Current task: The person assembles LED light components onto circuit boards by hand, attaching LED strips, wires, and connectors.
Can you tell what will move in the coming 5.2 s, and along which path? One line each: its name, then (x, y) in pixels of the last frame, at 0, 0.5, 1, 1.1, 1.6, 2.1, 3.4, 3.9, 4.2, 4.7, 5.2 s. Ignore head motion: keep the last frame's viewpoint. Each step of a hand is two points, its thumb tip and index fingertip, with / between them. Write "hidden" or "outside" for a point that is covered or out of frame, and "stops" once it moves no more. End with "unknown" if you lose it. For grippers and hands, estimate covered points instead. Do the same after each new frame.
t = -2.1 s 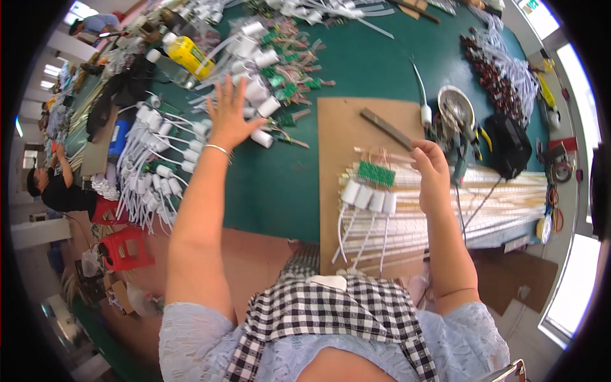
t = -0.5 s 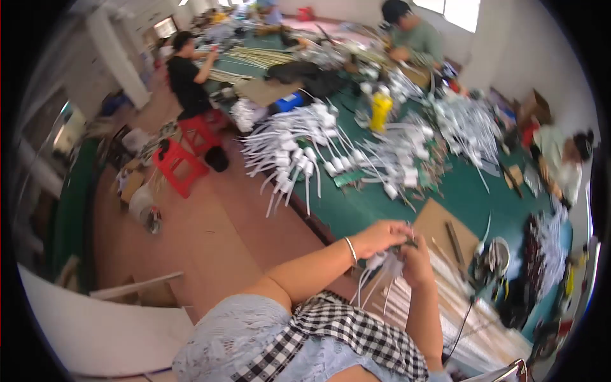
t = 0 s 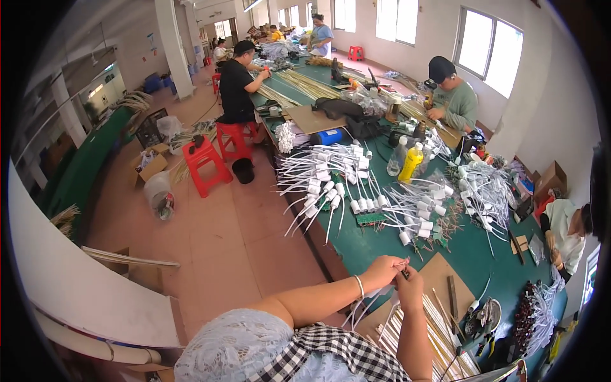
green circuit board strip with white caps and wires: (393, 281) (389, 290) (391, 288) (390, 288) (388, 291) (432, 201) (433, 203) (433, 203) hidden hidden hidden
green circuit board strip with white caps and wires: (368, 212) (368, 212) (368, 212) (368, 212) (368, 212) (368, 212) (368, 217) (370, 208) (355, 213) (335, 232) (347, 226)
left hand: (406, 264)/(408, 268) (406, 267)/(413, 265) (409, 267)/(419, 261) (411, 268)/(419, 261) (410, 267)/(412, 252) (352, 223)/(343, 198) (361, 214)/(369, 208) (359, 214)/(363, 209) (360, 166)/(360, 172) (339, 231)/(349, 238) (338, 217)/(344, 212)
right hand: (396, 271)/(394, 268) (392, 279)/(394, 273) (396, 276)/(397, 273) (401, 272)/(401, 269) (394, 275)/(397, 265) (446, 195)/(447, 195) (395, 231)/(401, 209) (407, 224)/(404, 207) (408, 228)/(404, 213) (361, 279)/(365, 266) (383, 266)/(384, 259)

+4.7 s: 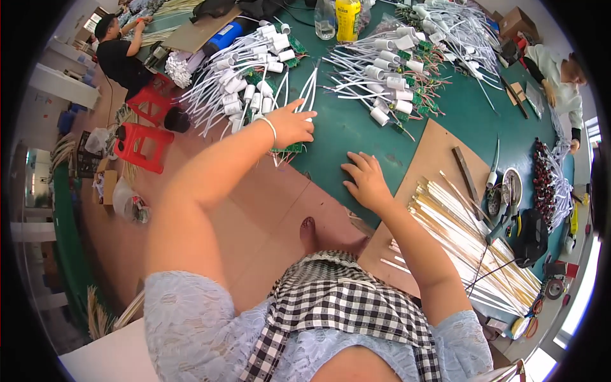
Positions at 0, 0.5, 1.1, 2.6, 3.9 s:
green circuit board strip with white caps and wires: (289, 141) (296, 137) (370, 190) (381, 281) (391, 283)
left hand: (293, 137)/(310, 139) (276, 131)/(281, 122) (357, 179)/(354, 179) (394, 275)/(389, 253) (395, 284)/(392, 261)
right hand: (348, 183)/(346, 166) (368, 169)/(366, 157) (361, 190)/(373, 183) (392, 277)/(395, 270) (399, 285)/(399, 263)

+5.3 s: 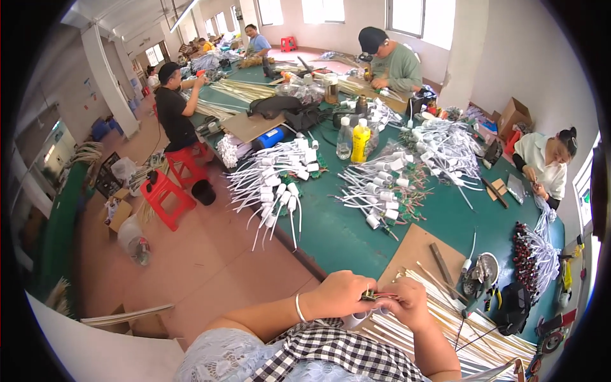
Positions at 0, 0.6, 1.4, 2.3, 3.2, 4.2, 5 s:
green circuit board strip with white caps and wires: (368, 300) (366, 308) (364, 293) (356, 304) (349, 298) (359, 291) (357, 285)
left hand: (376, 305)/(372, 294) (371, 314)/(367, 300) (348, 291)/(356, 289) (354, 307)/(357, 299) (350, 294)/(349, 285) (358, 286)/(354, 282) (360, 281)/(355, 270)
right hand: (374, 307)/(381, 290) (383, 312)/(392, 308) (397, 307)/(387, 290) (382, 317)/(379, 313) (430, 302)/(427, 301) (374, 285)/(373, 266) (412, 246)/(410, 245)

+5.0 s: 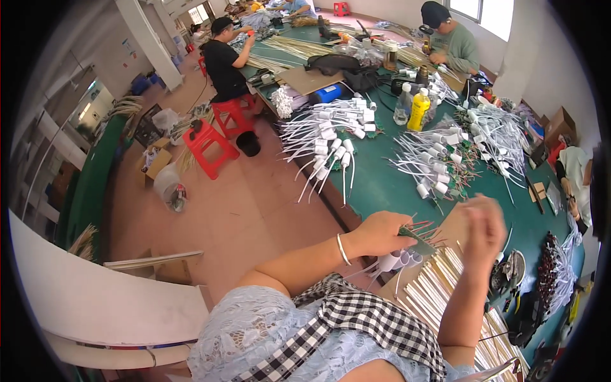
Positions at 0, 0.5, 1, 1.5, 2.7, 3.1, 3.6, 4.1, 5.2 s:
green circuit board strip with white caps and wires: (406, 246) (418, 239) (420, 233) (418, 223) (414, 241) (412, 248) (415, 244) (414, 252) (397, 224)
left hand: (410, 243)/(407, 231) (419, 225)/(429, 210) (421, 223)/(430, 212) (422, 210)/(428, 203) (425, 222)/(426, 209) (431, 230)/(435, 223) (426, 219)/(429, 215) (438, 228)/(448, 223) (416, 199)/(404, 153)
right hand: (470, 213)/(467, 213) (443, 230)/(432, 219) (441, 218)/(436, 217) (435, 211)/(437, 207) (425, 229)/(424, 212) (423, 236)/(422, 229) (423, 227)/(423, 223) (428, 243)/(429, 227) (407, 203)/(412, 198)

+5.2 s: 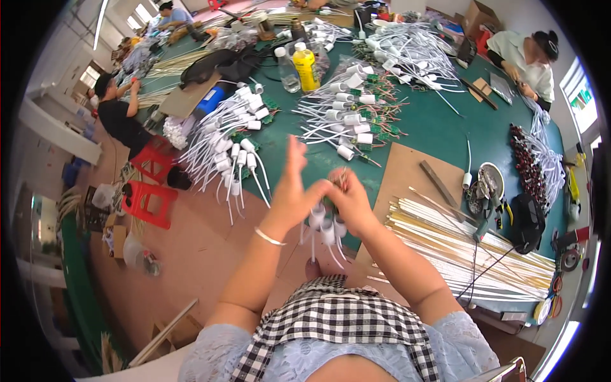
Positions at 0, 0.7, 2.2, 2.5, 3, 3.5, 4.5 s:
green circuit board strip with white caps and wires: (327, 212) (360, 93) (360, 93) (360, 93) hidden hidden hidden
long green circuit board strip with white caps and wires: (256, 97) (256, 97) (257, 95) (202, 86) (300, 195) (371, 272) (370, 283)
left hand: (327, 185)/(290, 139) (353, 133)/(343, 101) (251, 108)/(261, 101) (208, 97)/(204, 80) (331, 228)/(354, 220) (356, 246)/(351, 226) (376, 283)/(386, 256)
right hand: (324, 188)/(328, 179) (393, 91)/(407, 99) (377, 164)/(380, 156) (377, 159)/(382, 151) (334, 163)/(308, 168) (377, 267)/(360, 240) (378, 271)/(376, 266)

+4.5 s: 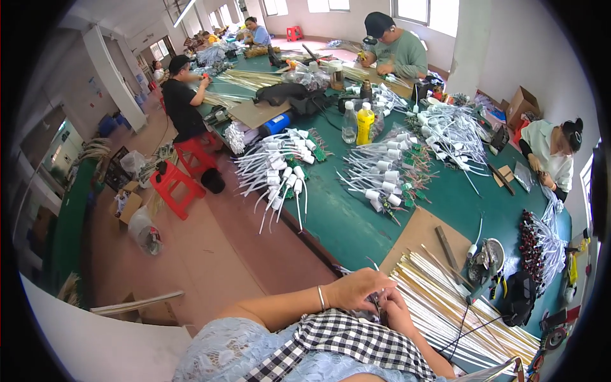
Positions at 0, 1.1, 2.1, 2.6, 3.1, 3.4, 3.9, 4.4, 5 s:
long green circuit board strip with white caps and wires: (376, 302) (382, 286) (388, 293) (376, 294) (382, 296) (383, 299) (378, 298) (370, 291) (370, 290)
left hand: (377, 311)/(394, 286) (365, 289)/(363, 279) (357, 292)/(361, 294) (361, 304)/(359, 291) (361, 295)/(355, 280) (358, 296)/(351, 283) (353, 289)/(350, 282) (354, 279)/(350, 278) (355, 281)/(350, 280)
right hand: (381, 303)/(381, 298) (366, 303)/(372, 276) (385, 323)/(394, 292) (372, 308)/(377, 299) (387, 292)/(391, 277) (382, 294)/(387, 290) (375, 302)/(375, 290) (372, 296)/(379, 283) (365, 299)/(375, 279)

